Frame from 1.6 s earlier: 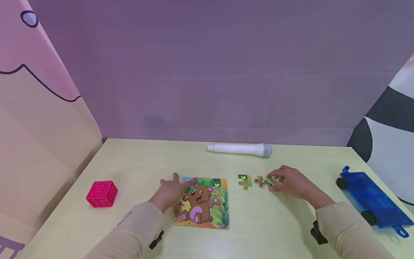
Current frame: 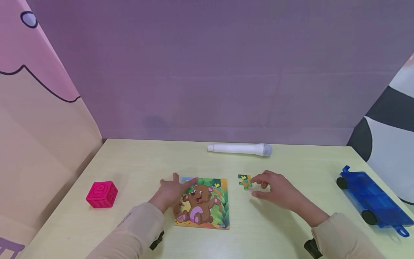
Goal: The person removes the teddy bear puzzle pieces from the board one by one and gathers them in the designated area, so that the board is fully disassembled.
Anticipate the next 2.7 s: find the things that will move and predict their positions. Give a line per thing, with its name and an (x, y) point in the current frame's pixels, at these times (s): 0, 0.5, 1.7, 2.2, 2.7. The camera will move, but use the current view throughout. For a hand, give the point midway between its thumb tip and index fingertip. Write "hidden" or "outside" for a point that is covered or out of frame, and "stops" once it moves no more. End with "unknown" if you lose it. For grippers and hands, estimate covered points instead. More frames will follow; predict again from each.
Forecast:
right hand: (257, 187) (237, 203) (228, 216) (232, 214) unknown

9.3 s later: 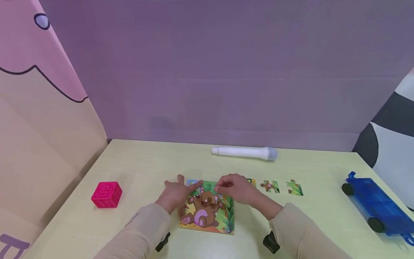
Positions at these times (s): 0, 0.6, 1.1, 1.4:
right hand: (224, 188) (222, 205) (224, 202) (230, 194)

